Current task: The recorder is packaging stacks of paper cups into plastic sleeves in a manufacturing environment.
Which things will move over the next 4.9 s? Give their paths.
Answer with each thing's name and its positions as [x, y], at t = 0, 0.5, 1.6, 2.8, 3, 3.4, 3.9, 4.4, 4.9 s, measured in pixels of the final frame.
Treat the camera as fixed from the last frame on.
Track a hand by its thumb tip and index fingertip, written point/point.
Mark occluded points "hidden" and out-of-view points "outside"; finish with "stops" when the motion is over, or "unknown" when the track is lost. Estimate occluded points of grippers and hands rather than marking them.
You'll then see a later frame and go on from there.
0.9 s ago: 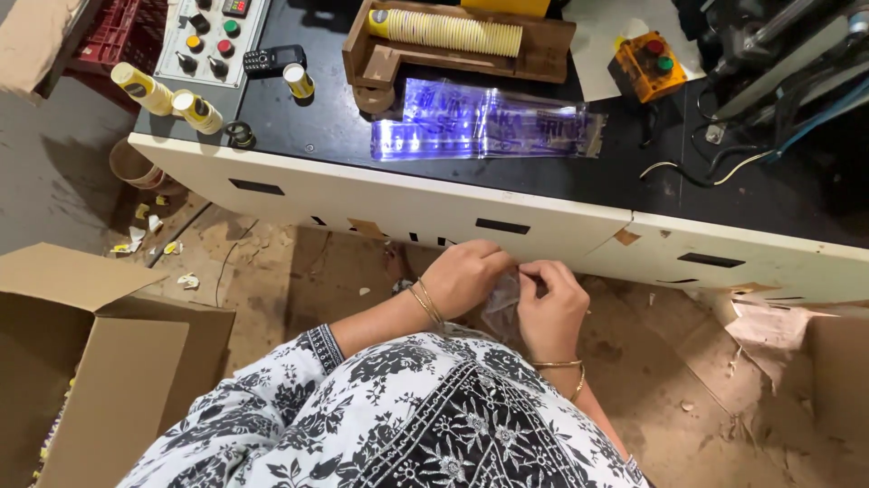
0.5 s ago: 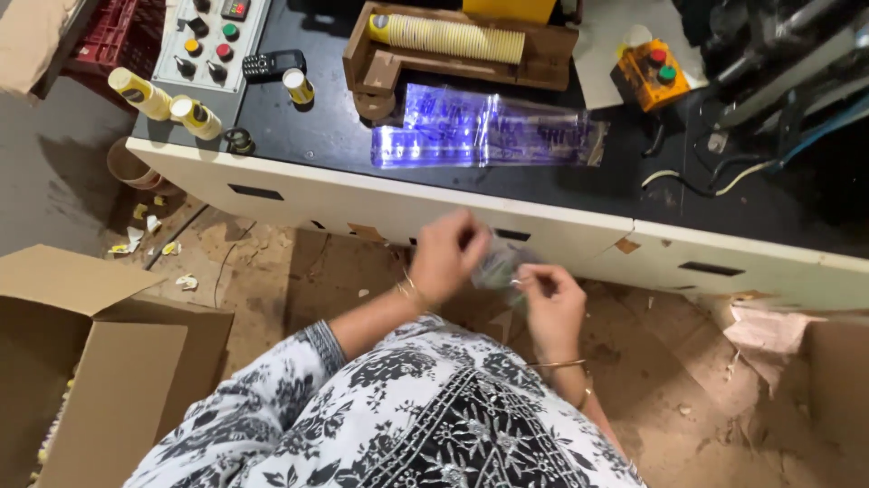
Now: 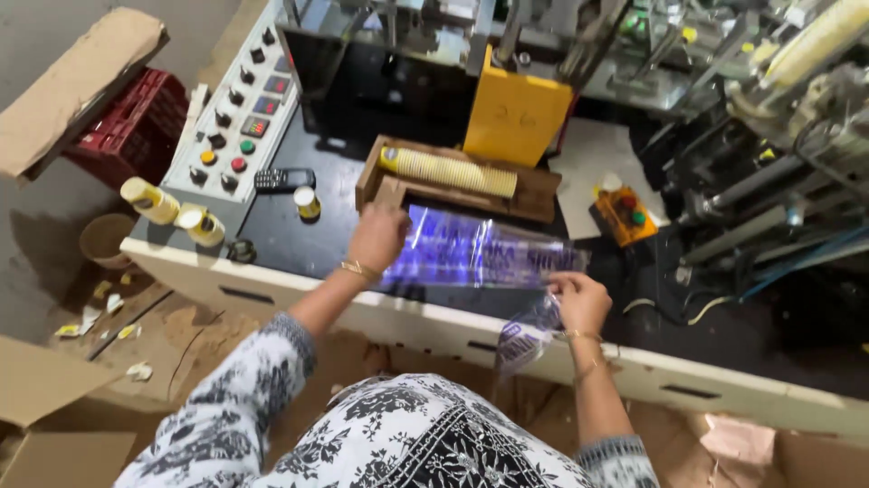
long stack of yellow paper cups: [448, 172] [443, 141] [432, 177] [671, 461] outside outside outside outside outside
clear plastic sleeve with purple print: [527, 336] [505, 264] [498, 274] [665, 294] [744, 294] outside outside outside outside
left hand: [404, 232]/[410, 226] [387, 140]/[393, 125] [473, 121]/[498, 108] [741, 390]/[751, 334] [814, 438]/[829, 374] outside outside outside outside
right hand: [562, 278]/[552, 276] [506, 175]/[503, 179] [551, 257]/[531, 244] [768, 334]/[781, 347] [846, 405]/[854, 418] outside outside outside outside

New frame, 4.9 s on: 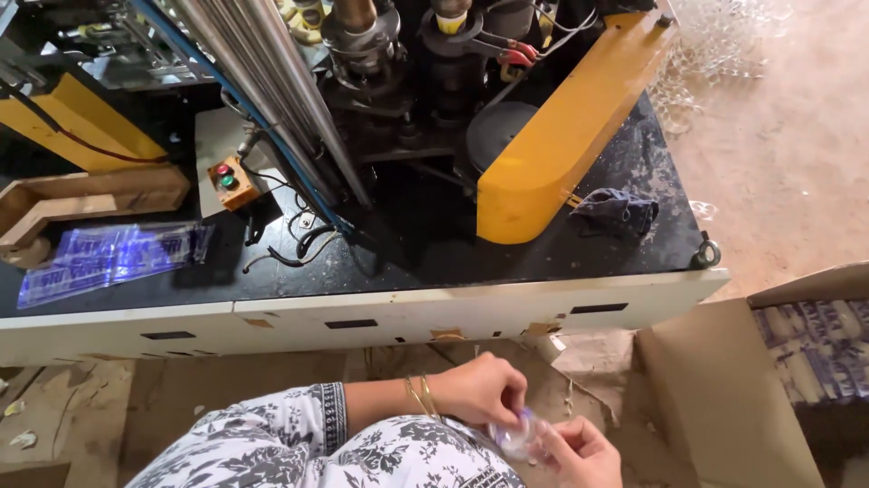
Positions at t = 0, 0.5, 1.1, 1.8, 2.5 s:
long stack of yellow paper cups: [512, 438] [506, 407] hidden hidden outside
clear plastic sleeve with purple print: [517, 436] [510, 403] [336, 420] [95, 442] outside
left hand: [512, 423]/[509, 409] [494, 398]/[510, 384] [379, 391]/[388, 401] [78, 455]/[69, 442] outside
right hand: [544, 429]/[551, 439] [544, 424]/[534, 413] [373, 445]/[349, 446] [117, 444]/[108, 432] outside

